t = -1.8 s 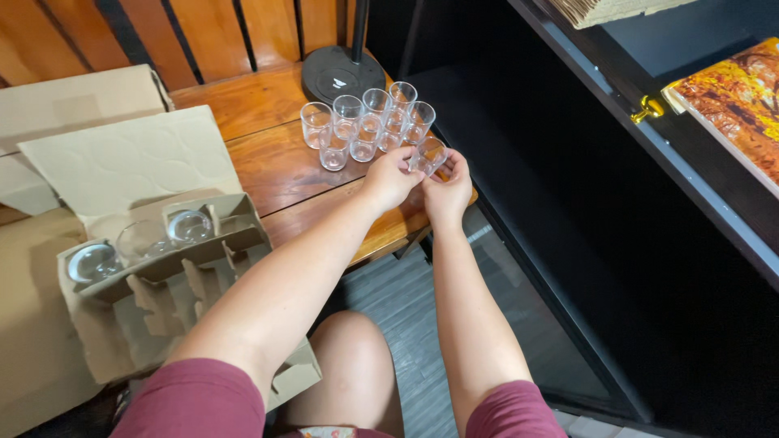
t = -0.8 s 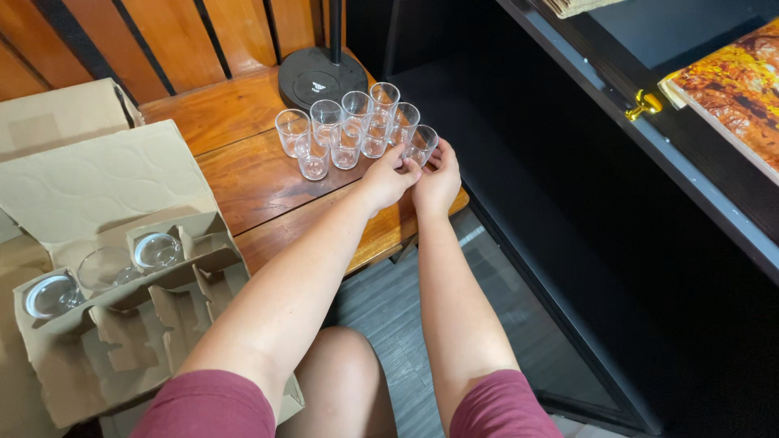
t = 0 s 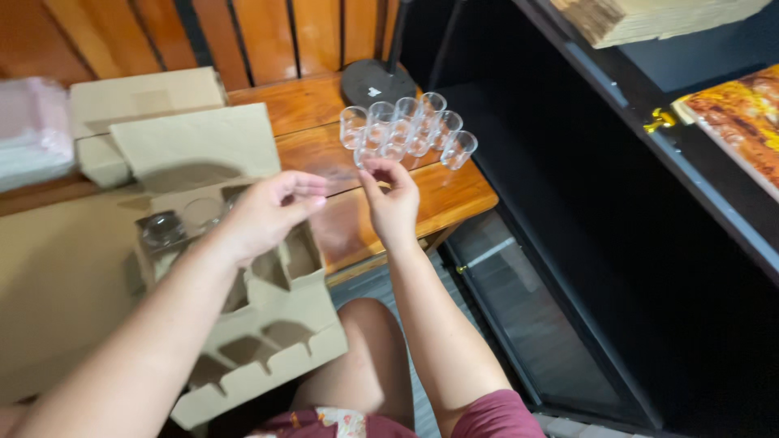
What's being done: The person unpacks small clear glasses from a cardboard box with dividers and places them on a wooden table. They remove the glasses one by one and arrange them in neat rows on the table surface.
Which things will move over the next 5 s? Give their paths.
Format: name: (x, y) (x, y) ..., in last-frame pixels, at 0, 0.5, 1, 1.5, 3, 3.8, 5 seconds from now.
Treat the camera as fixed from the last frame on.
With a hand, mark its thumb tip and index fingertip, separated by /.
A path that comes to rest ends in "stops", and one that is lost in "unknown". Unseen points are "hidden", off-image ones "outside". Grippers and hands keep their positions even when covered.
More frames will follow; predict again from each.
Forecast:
small clear glass: (252, 208) (252, 208) (242, 204) (238, 206) (244, 202) (255, 169) (407, 175)
left hand: (322, 202)/(326, 182) (194, 228)/(190, 209) (221, 209)/(225, 193) (227, 220)/(224, 196) (231, 219)/(230, 196) (231, 179)/(230, 160) (416, 190)/(395, 165)
right hand: (359, 171)/(368, 162) (251, 212)/(253, 199) (251, 213)/(242, 192) (248, 213)/(244, 193) (240, 221)/(252, 194) (242, 186)/(261, 153) (399, 191)/(426, 174)

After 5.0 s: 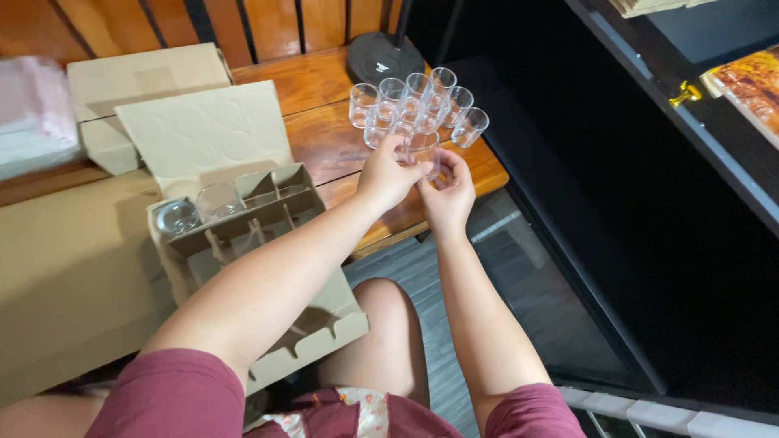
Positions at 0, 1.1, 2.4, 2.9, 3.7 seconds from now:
small clear glass: (420, 152) (445, 135) stops
left hand: (430, 167)/(407, 142) (453, 155)/(435, 128) (257, 177)/(256, 158) (197, 202)/(188, 176) (220, 208)/(206, 176)
right hand: (412, 169)/(439, 151) (432, 143)/(458, 133) (426, 148)/(433, 141) (251, 175)/(244, 153) (236, 202)/(218, 173)

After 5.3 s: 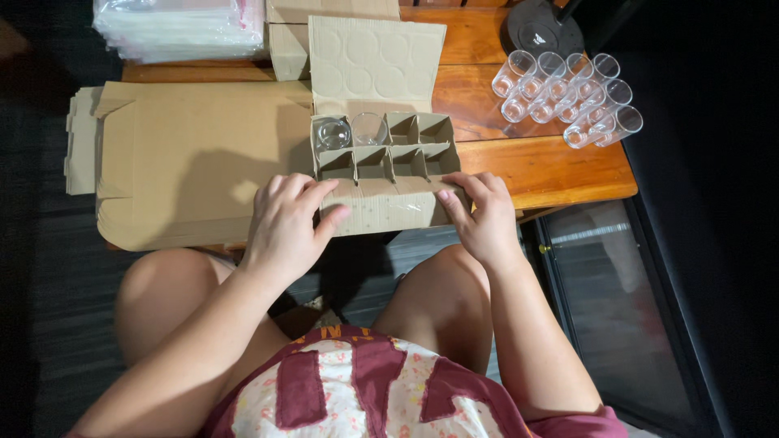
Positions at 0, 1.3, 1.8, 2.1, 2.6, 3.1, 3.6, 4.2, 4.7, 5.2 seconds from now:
small clear glass: (370, 129) (370, 129) (370, 129) (370, 129) (370, 129) (368, 126) (368, 126) (367, 118) (420, 86) (528, 132)
left hand: (345, 211)/(333, 188) (333, 196)/(334, 185) (337, 200)/(339, 192) (336, 197)/(339, 191) (354, 132)/(358, 108) (356, 135)/(356, 109) (358, 142)/(353, 110) (362, 136)/(356, 102) (421, 111)/(411, 58) (529, 153)/(521, 113)

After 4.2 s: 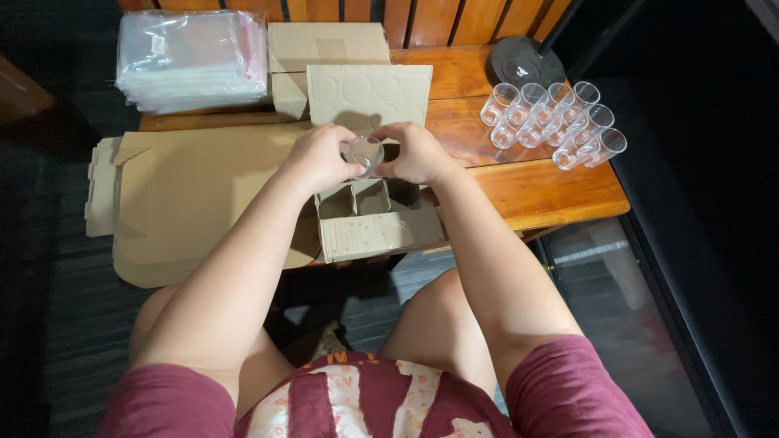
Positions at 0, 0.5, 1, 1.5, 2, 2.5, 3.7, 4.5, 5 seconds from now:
small clear glass: (364, 155) (410, 125) (512, 161) (546, 164) (551, 153) stops
left hand: (360, 171)/(354, 141) (412, 147)/(401, 102) (517, 180)/(508, 143) (548, 181)/(537, 155) (561, 181)/(546, 154) (565, 179)/(544, 148) (378, 163)/(372, 141) (317, 179)/(315, 159) (319, 180)/(317, 158)
right hand: (374, 175)/(372, 141) (407, 154)/(421, 111) (495, 184)/(532, 145) (533, 178)/(564, 160) (538, 164)/(571, 153) (537, 162)/(569, 154) (512, 164)/(516, 162) (368, 168)/(357, 154) (343, 178)/(340, 157)

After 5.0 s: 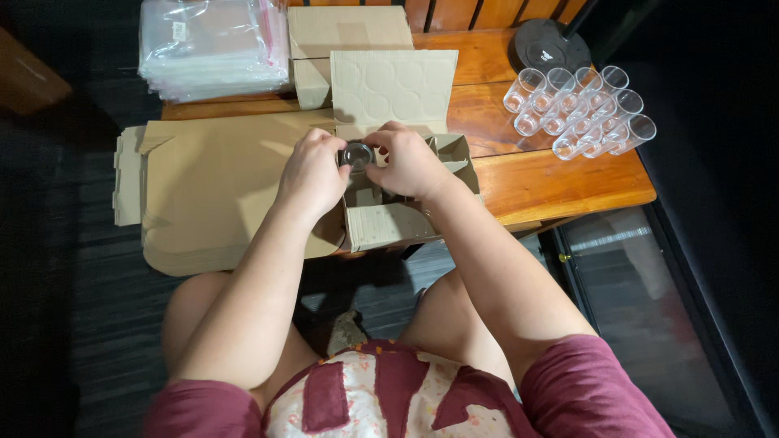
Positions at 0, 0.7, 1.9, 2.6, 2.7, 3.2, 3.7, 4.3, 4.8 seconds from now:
small clear glass: (357, 156) (358, 155) (438, 115) (534, 143) (538, 146) (557, 134) (557, 132) (548, 143) (548, 143)
left hand: (344, 170)/(342, 147) (341, 173)/(342, 150) (417, 129)/(412, 127) (531, 164)/(518, 149) (535, 165)/(525, 148) (554, 160)/(544, 144) (553, 159)/(542, 142) (533, 143)/(517, 115) (350, 65)/(341, 38)
right hand: (369, 168)/(366, 147) (353, 174)/(363, 150) (425, 129)/(457, 95) (518, 163)/(550, 148) (521, 163)/(551, 150) (539, 158)/(560, 144) (547, 156)/(560, 144) (547, 162)/(563, 158) (467, 240)/(478, 205)

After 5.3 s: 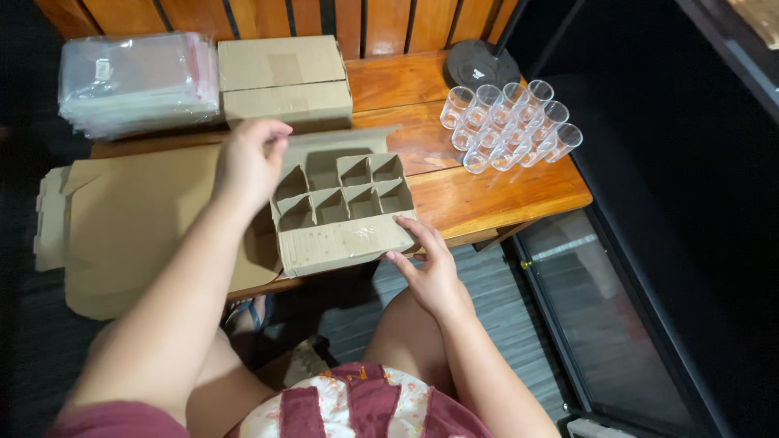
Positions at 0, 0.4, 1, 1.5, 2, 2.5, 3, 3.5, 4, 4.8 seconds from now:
cardboard box with dividers: (342, 207) (347, 207) (345, 208) (348, 207) (348, 208) (359, 217) (377, 213) (375, 215) (438, 219) (646, 121)
left hand: (280, 144)/(288, 131) (298, 207)/(304, 205) (300, 222)/(302, 221) (317, 215)/(298, 186) (318, 230)/(297, 180) (333, 236)/(307, 190) (341, 262)/(318, 226) (332, 279)/(321, 237) (384, 286)/(384, 243) (580, 144)/(594, 118)
right hand: (386, 254)/(398, 218) (387, 253)/(400, 219) (386, 254)/(399, 219) (380, 255)/(402, 219) (395, 262)/(433, 246) (329, 314)/(349, 285) (372, 296)/(410, 273) (381, 293)/(415, 268) (442, 311)/(481, 284) (614, 195)/(654, 191)

